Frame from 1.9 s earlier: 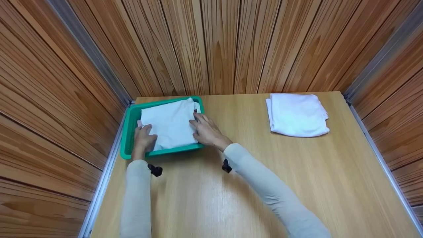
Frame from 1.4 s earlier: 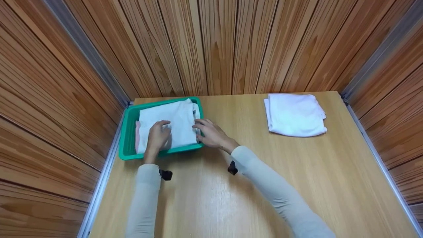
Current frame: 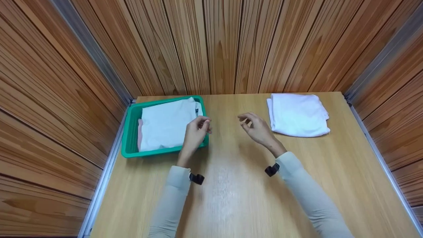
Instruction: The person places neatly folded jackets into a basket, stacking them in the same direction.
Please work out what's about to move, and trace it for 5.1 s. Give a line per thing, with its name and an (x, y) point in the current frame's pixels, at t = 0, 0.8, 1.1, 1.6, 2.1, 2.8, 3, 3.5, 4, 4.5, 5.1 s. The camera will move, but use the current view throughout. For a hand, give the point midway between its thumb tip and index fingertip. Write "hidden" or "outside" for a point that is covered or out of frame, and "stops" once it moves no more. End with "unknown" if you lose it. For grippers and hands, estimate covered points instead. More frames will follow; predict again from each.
folded pale lavender-white jacket: (298, 115) (298, 115) (298, 115) (298, 115) (298, 115) (296, 115) (295, 116) (287, 118) (272, 123) (255, 132) (252, 134)
left hand: (214, 121) (241, 117) (247, 114) (254, 116) (260, 120) (258, 122) (257, 123) (252, 125) (241, 129) (233, 131) (230, 132)
right hand: (243, 121) (281, 114) (292, 113) (308, 115) (321, 120) (322, 127) (319, 127) (312, 128) (297, 131) (282, 137) (282, 134)

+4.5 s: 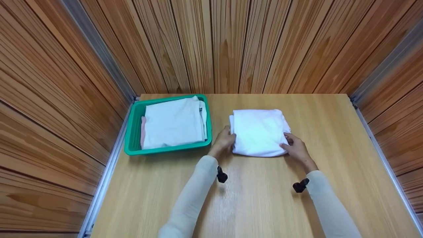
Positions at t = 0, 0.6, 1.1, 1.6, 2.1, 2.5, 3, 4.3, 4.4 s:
folded pale lavender-white jacket: (259, 133) (256, 135) (256, 136) (254, 139) (253, 142) (253, 144) (253, 143) (253, 135) (252, 134)
right hand: (286, 139) (286, 135) (282, 133) (278, 134) (273, 135) (271, 136) (271, 138) (272, 130) (271, 129)

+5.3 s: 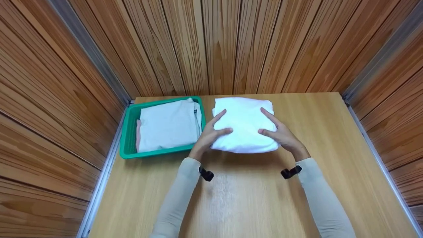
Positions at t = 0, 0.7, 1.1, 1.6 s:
folded pale lavender-white jacket: (244, 125) (234, 122) (224, 122) (209, 120)
left hand: (232, 119) (222, 117) (211, 116) (197, 115)
right hand: (263, 120) (253, 117) unknown

